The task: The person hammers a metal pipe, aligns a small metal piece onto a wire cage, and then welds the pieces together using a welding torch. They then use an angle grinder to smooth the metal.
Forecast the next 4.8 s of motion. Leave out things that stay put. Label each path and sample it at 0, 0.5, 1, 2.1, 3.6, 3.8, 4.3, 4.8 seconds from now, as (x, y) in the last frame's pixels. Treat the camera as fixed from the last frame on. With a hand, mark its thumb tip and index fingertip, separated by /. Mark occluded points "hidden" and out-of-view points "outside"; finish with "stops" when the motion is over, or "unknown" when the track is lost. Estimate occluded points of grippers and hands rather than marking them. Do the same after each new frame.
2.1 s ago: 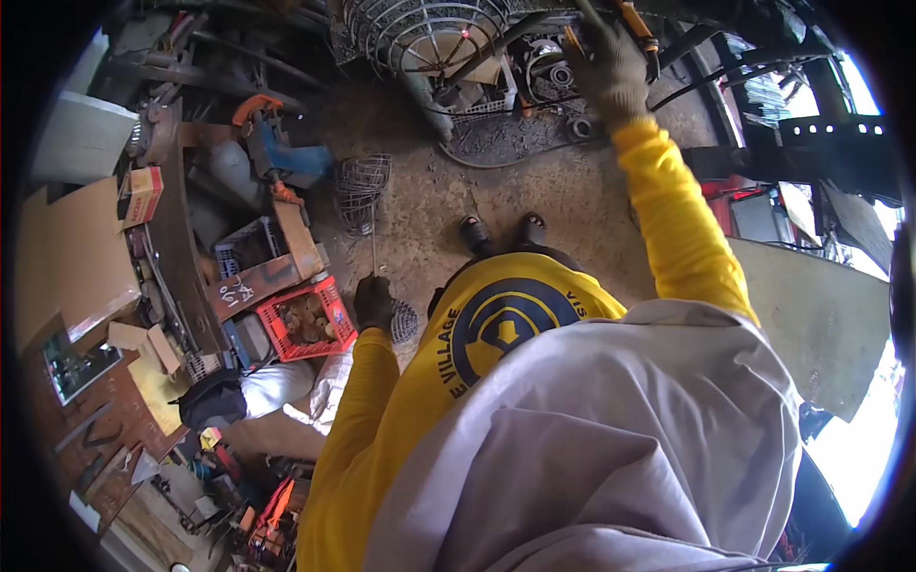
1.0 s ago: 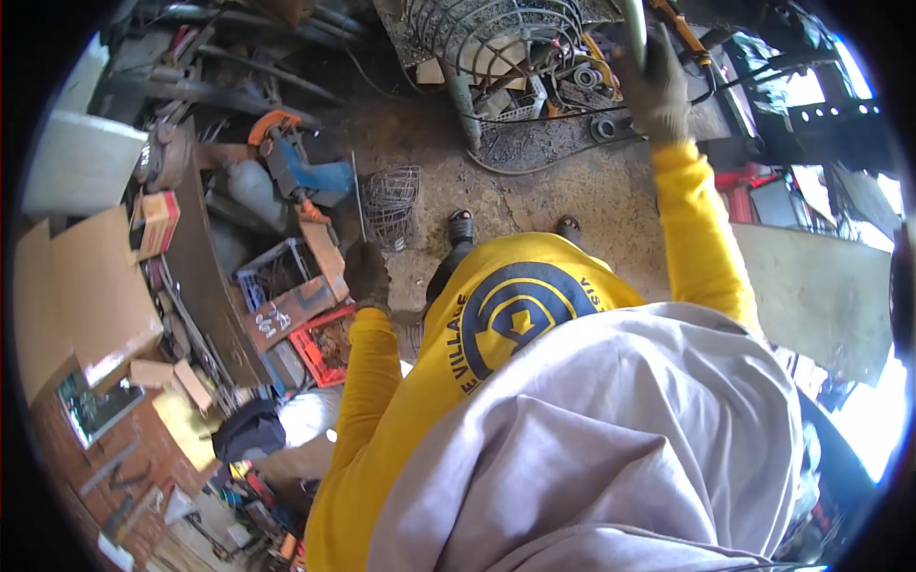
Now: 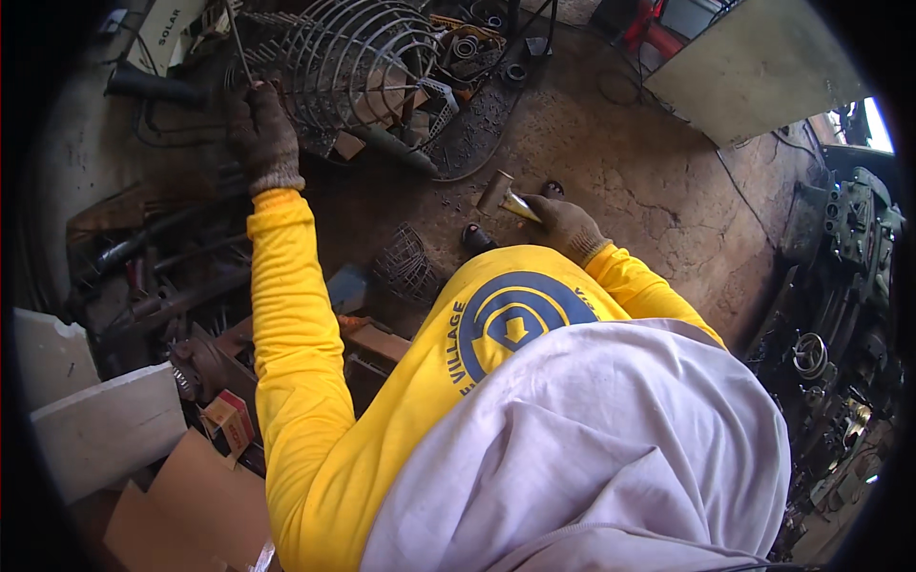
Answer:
metal-handled hammer: (517, 204) (519, 145) (487, 129) (411, 167) (409, 186) (417, 162) (427, 171) (506, 88)
thin metal rod: (239, 47) (232, 32) (235, 47) (235, 33) (242, 26) (244, 28) (242, 19) (229, 31)
left hand: (262, 84)/(267, 79) (255, 70)/(249, 74) (261, 65)/(244, 71) (262, 64)/(255, 65) (266, 58)/(262, 62) (267, 57)/(263, 61) (269, 52)/(265, 55) (256, 69)/(250, 71)
right hand: (526, 227)/(524, 202) (526, 174)/(517, 148) (501, 156)/(485, 117) (428, 185)/(419, 151) (427, 200)/(415, 168) (431, 181)/(426, 150) (437, 192)/(432, 162) (506, 97)/(497, 96)

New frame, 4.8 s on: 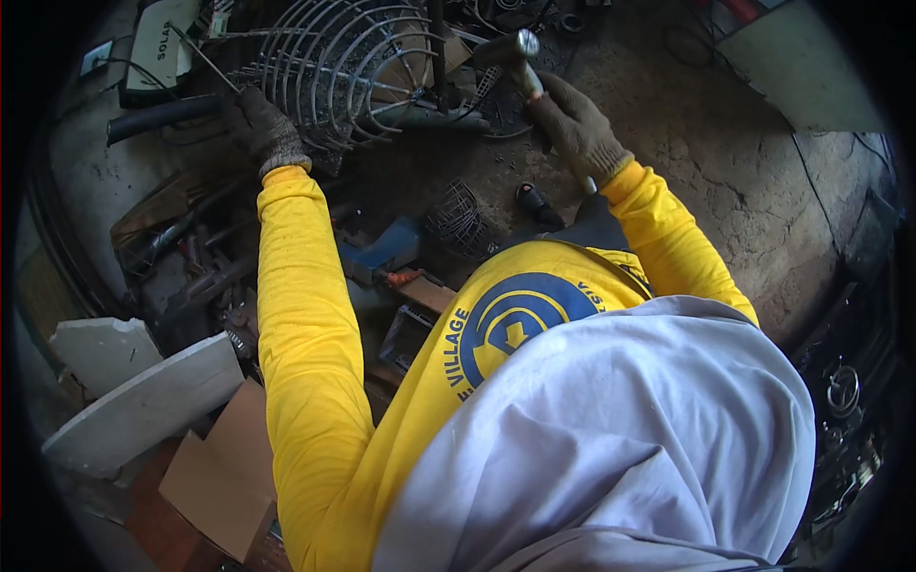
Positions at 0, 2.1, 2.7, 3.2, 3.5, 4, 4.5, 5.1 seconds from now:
metal-handled hammer: (531, 83) outside stops
thin metal rod: (206, 60) (267, 141) hidden hidden hidden hidden hidden hidden
left hand: (246, 91)/(245, 87) (300, 174)/(299, 173) (284, 95)/(286, 94) (291, 151)/(288, 146) (421, 214)/(422, 216) (433, 222)/(428, 220) (435, 207)/(436, 207) (300, 125)/(300, 119)
right hand: (530, 95)/(525, 86) (653, 173)/(658, 143) (667, 242)/(673, 235) (665, 224)/(669, 220) (647, 223)/(653, 215) (658, 237)/(662, 235) (670, 257)/(675, 254) (514, 182)/(524, 168)

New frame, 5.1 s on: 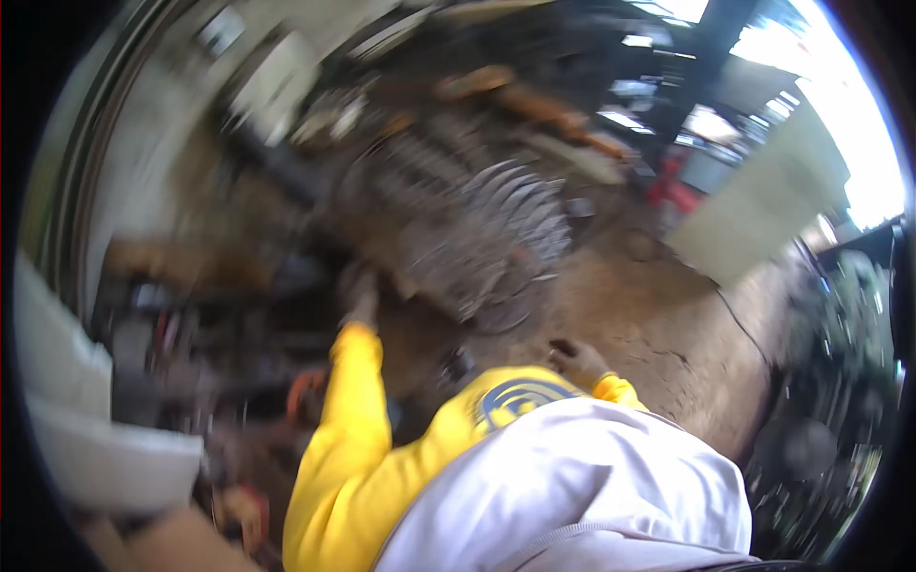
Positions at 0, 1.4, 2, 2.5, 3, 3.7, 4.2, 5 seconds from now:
short thin metal rod: hidden hidden hidden (289, 225) (315, 217) hidden hidden hidden
left hand: (369, 268)/(365, 262) (334, 117)/(334, 114) (247, 107)/(255, 96) (288, 222)/(290, 216) (302, 201)/(311, 194) (303, 192)/(312, 190) (289, 206)/(295, 212) (293, 212)/(289, 223)
right hand: (557, 353)/(557, 344) (490, 322)/(493, 315) (490, 317)/(492, 313) (486, 314)/(482, 313) (352, 250)/(362, 245) (324, 168)/(336, 159) (331, 156)/(345, 154) (349, 264)/(348, 235)

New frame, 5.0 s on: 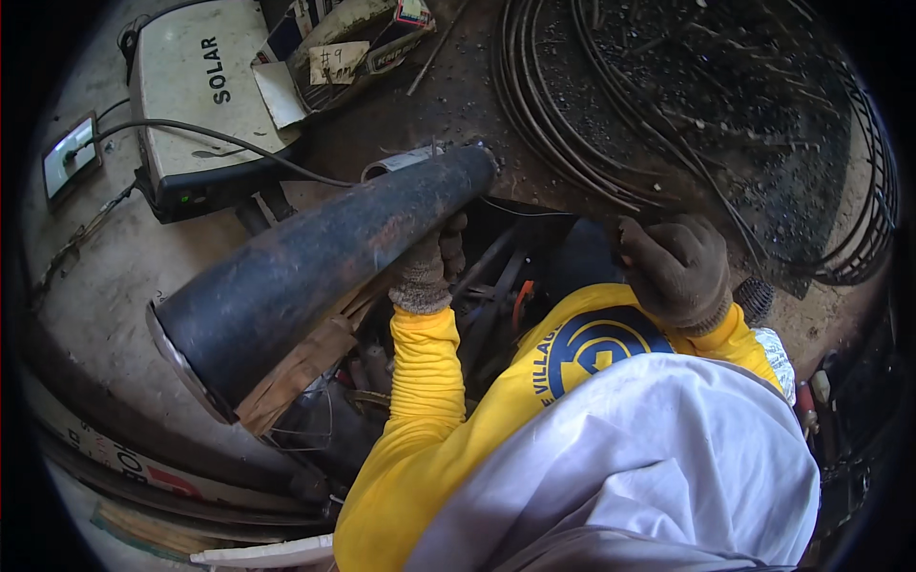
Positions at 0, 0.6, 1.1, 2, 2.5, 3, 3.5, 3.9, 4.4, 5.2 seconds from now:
left hand: (437, 200)/(439, 213) (427, 201)/(448, 212) (436, 169)/(451, 195) (450, 159)/(468, 152) (458, 193)/(468, 191) (458, 189)/(465, 198) (468, 191)/(482, 201) (479, 188)/(439, 158) (495, 209)/(374, 134) (497, 194)/(445, 155)
right hand: (630, 265)/(622, 232) (618, 257)/(616, 225) (610, 235)/(603, 211) (547, 259)/(535, 191) (476, 271)/(483, 139) (460, 254)/(485, 135) (485, 248)/(471, 134) (503, 224)/(474, 149) (491, 229)/(470, 140) (498, 227)/(494, 136)

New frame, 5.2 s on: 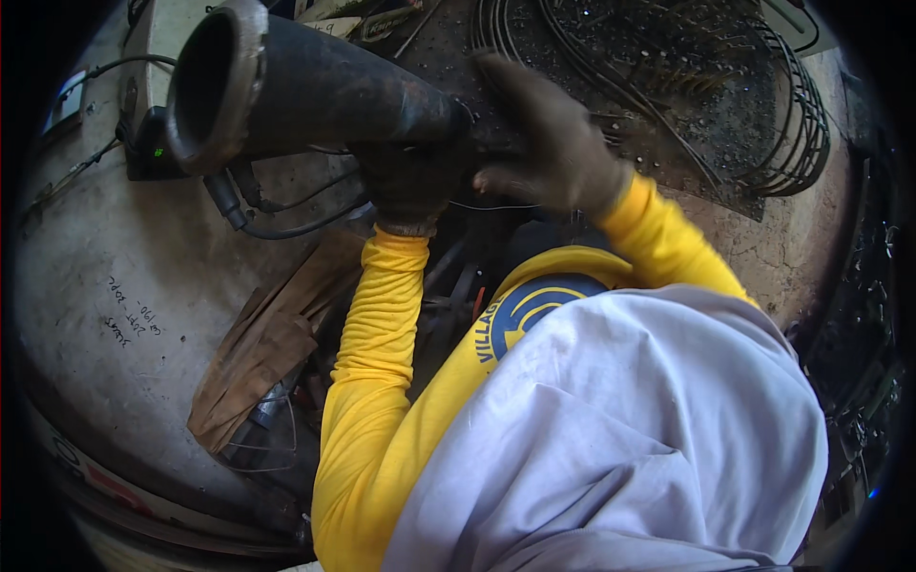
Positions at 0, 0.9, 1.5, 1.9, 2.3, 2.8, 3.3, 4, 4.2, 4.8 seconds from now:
short thin metal rod: hidden hidden hidden hidden hidden hidden (429, 149) (435, 131) (432, 131) hidden
left hand: (474, 148)/(426, 113) (471, 143)/(445, 103) (466, 144)/(429, 107) (430, 216)/(398, 177) (458, 192)/(433, 161) (472, 146)/(434, 109) (458, 146)/(416, 128) (447, 173)/(451, 165) (448, 182)/(450, 170) (447, 141)/(453, 125)
right hand: (489, 151)/(490, 67) (470, 63)/(459, 33) (522, 70)/(489, 19) (500, 50)/(447, 31) (459, 32)/(418, 37) (502, 22)/(490, 1) (475, 103)/(477, 101) (492, 154)/(493, 144) (493, 159)/(487, 147) (481, 108)/(479, 114)

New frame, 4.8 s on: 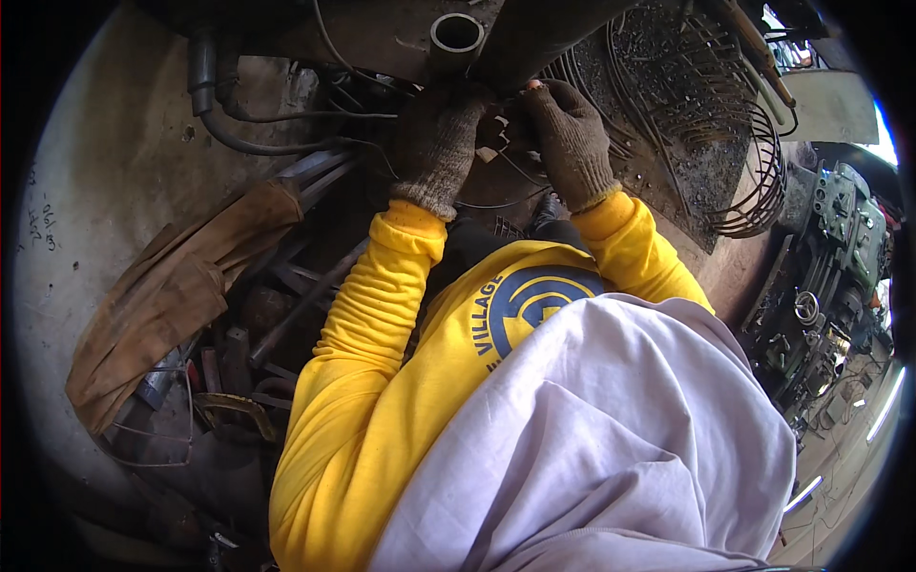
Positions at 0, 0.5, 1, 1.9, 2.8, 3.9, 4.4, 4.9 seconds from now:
left hand: (477, 102)/(484, 91) (480, 98)/(473, 89) (467, 110)/(473, 91) (477, 114)/(401, 20) (498, 111)/(465, 55) (480, 99)/(414, 46) (470, 89)/(481, 90) (482, 93)/(487, 87)
right hand: (535, 83)/(518, 90) (530, 84)/(518, 89) (531, 82)/(515, 91) (506, 84)/(496, 94) (564, 21)/outside (523, 72)/(516, 75) stops

